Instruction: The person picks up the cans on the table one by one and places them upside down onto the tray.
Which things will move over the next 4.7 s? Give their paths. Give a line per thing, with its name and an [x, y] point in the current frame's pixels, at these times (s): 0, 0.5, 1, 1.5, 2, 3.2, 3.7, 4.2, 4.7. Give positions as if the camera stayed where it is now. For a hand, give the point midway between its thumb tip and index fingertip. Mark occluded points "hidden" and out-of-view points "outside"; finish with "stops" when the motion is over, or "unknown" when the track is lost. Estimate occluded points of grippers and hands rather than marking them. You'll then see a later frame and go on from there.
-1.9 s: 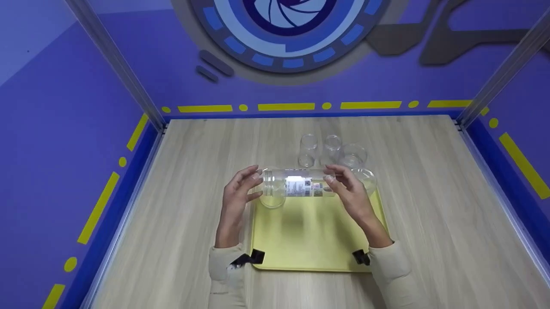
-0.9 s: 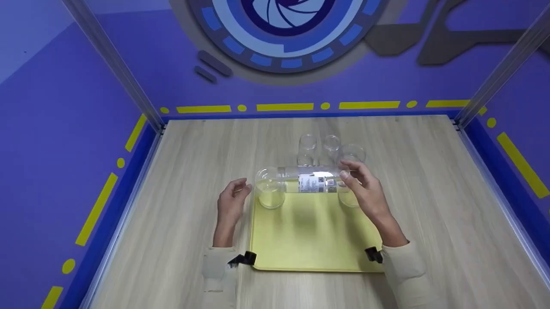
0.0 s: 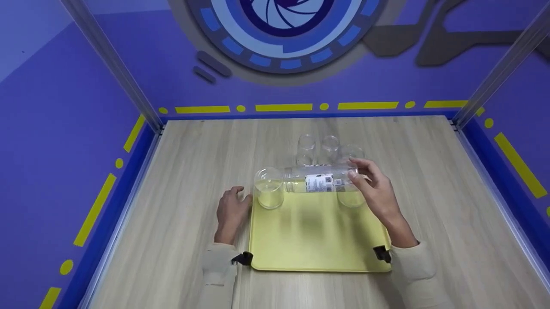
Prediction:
tall clear plastic can with white label: [321, 179] [324, 181] [330, 183] [335, 189] [341, 196] [355, 209] [360, 213] [363, 216] [363, 218]
right hand: [353, 170] [356, 170] [357, 172] [354, 177] [351, 183] [352, 198] [356, 203] [359, 205] [360, 206]

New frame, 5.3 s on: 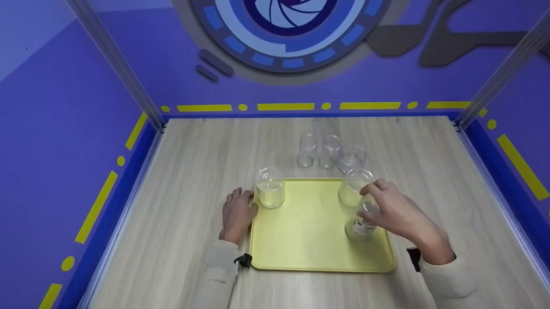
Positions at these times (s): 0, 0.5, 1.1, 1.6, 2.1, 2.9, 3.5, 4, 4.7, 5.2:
right hand: [363, 207] [361, 209] [359, 212] [358, 206] [360, 195] [363, 179] [361, 169] [360, 162] [362, 157] [362, 156]

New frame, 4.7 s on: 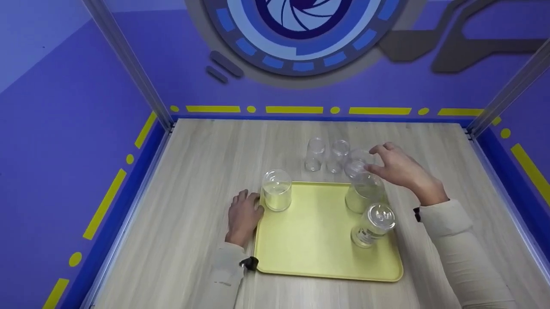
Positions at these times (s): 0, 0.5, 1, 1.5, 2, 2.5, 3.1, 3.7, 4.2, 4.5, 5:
right hand: [370, 164] [371, 162] [370, 160] [369, 160] [368, 158] [362, 159] [354, 161] [355, 162] [361, 158] [362, 154] [364, 151]

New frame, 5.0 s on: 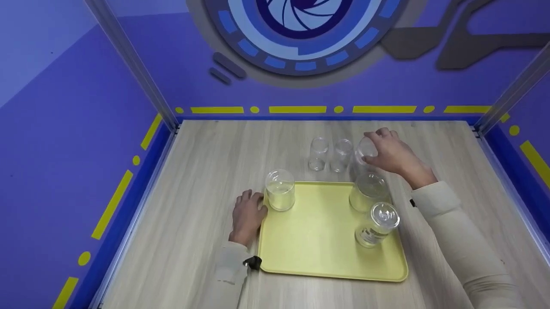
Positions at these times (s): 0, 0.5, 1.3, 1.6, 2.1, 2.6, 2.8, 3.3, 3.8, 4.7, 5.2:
short wide clear plastic can: [368, 154] [368, 152] [366, 149] [364, 146] [361, 142] [362, 145] [363, 147] [362, 150] stops

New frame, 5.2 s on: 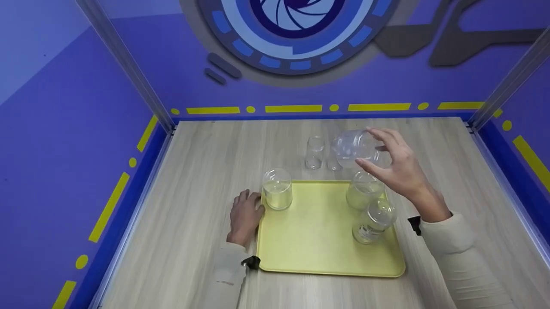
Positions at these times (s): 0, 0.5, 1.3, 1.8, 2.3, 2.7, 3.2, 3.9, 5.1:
short wide clear plastic can: [357, 149] [353, 151] [349, 155] [349, 158] [348, 161] [347, 164] [345, 168] stops
left hand: [265, 203] [265, 204] [265, 203] [265, 203] [265, 203] [265, 202] [264, 200] [262, 192] [257, 183]
right hand: [366, 150] [362, 152] [363, 154] [364, 156] [364, 159] [362, 163] [361, 165] stops

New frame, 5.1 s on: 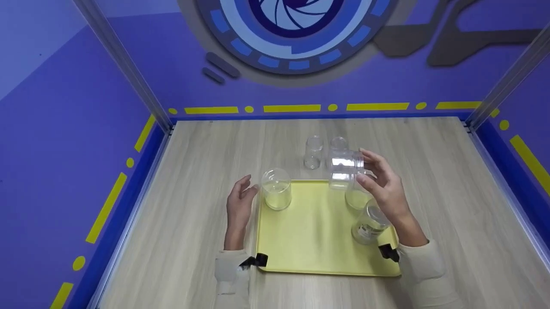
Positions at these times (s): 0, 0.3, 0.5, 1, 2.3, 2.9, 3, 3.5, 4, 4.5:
short wide clear plastic can: [346, 170] [346, 171] [346, 171] [346, 171] [343, 172] [342, 174] [342, 174] [338, 175] stops
left hand: [256, 183] [258, 179] [259, 178] [266, 174] [279, 172] [298, 173] [301, 174] [311, 173] [315, 173] [315, 172]
right hand: [362, 167] [362, 167] [362, 167] [361, 168] [360, 169] [358, 170] [357, 171] [354, 173] stops

